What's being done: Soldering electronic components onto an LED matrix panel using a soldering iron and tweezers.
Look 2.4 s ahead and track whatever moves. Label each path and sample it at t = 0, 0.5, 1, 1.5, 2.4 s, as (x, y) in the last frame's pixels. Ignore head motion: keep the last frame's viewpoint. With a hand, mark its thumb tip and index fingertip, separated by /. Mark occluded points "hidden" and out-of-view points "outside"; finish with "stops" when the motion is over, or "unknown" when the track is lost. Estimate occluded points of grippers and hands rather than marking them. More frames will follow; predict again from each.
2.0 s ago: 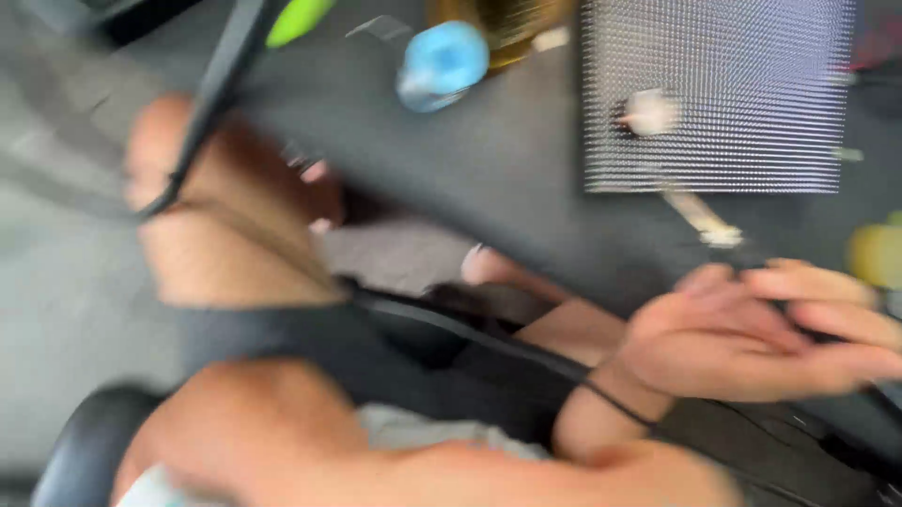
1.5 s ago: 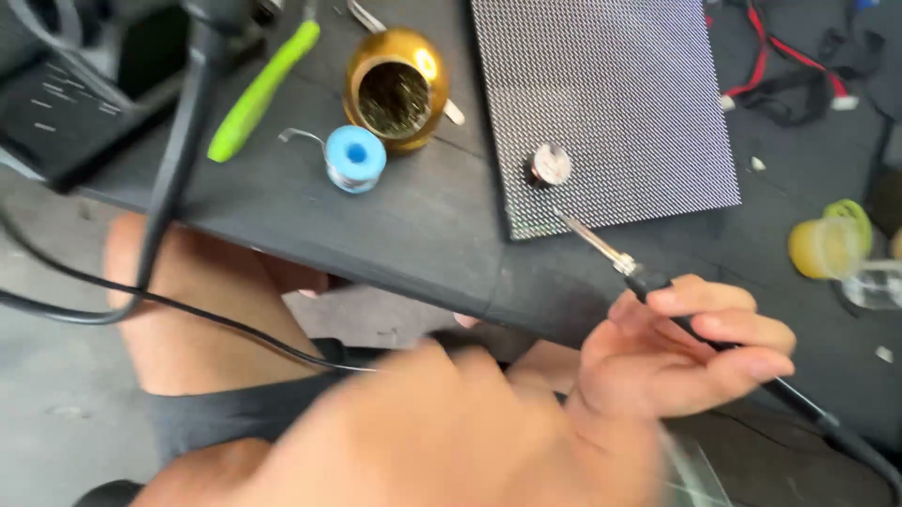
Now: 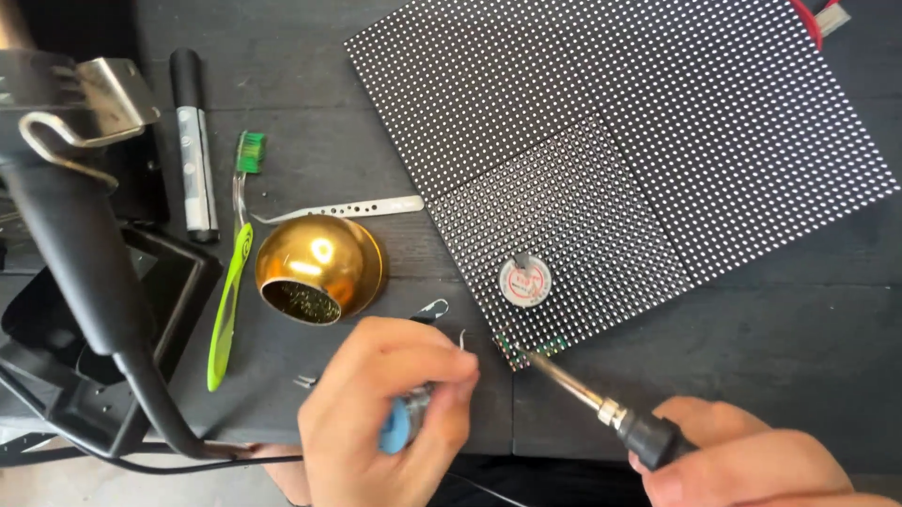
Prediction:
soldering iron: (657, 441) (650, 435) (636, 434) (631, 430) (626, 426)
blue spool of solder wire: (403, 418) (421, 417) (439, 424) stops
left hand: (465, 372)/(460, 366) (466, 332)/(490, 330) (477, 331)/(493, 338) (492, 329)/(479, 333) (491, 331)/(474, 338)
right hand: (679, 462)/(683, 475) (659, 442)/(640, 471) (680, 453)/(658, 481) (663, 470)/(639, 480) (664, 486)/(637, 466)

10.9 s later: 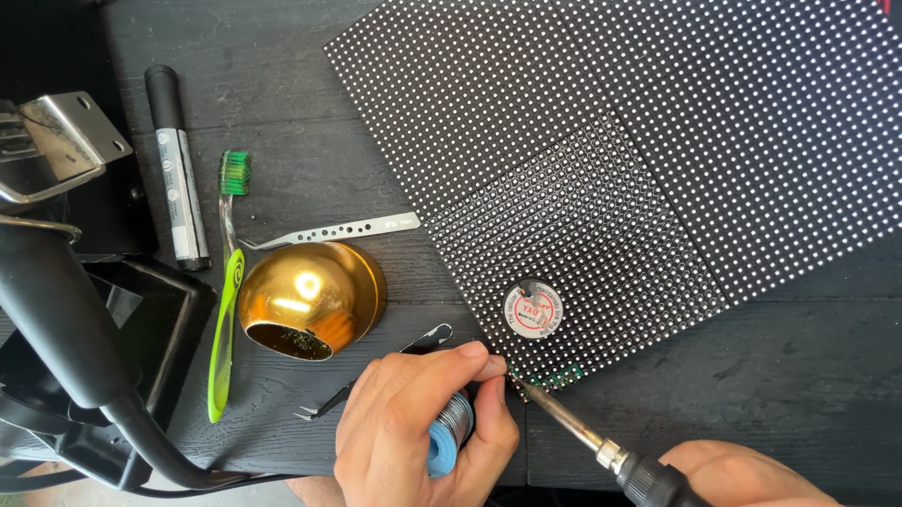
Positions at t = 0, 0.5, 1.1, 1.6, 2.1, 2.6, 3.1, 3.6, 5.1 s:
soldering iron: hidden (670, 506) outside hidden hidden hidden hidden outside outside
blue spool of solder wire: (447, 434) (445, 450) (259, 442) stops
black curved tweezers: (375, 372) (375, 372) (375, 372) (375, 372) (375, 372) (375, 372) (375, 372) (375, 372) (409, 489)
left hand: (492, 357)/(476, 351) (498, 400)/(467, 382) outside/(69, 490) outside outside outside outside outside (429, 473)/(433, 473)

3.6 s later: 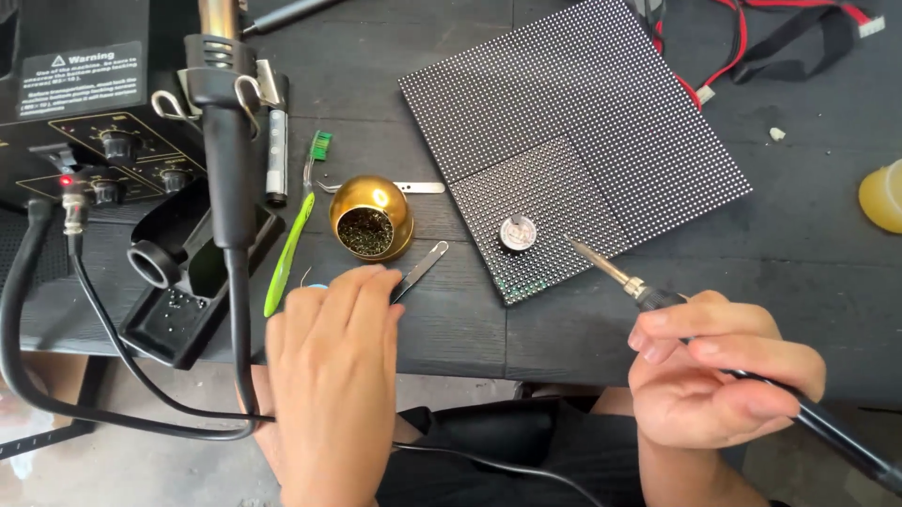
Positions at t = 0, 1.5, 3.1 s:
soldering iron: (693, 330) (613, 350) (617, 373)
black curved tweezers: (411, 277) (428, 338) (400, 310)
left hand: (398, 314)/(392, 281) (470, 252)/(470, 258) (462, 246)/(451, 241)
right hand: (781, 397)/(714, 350) (600, 371)/(612, 394) (606, 390)/(604, 410)

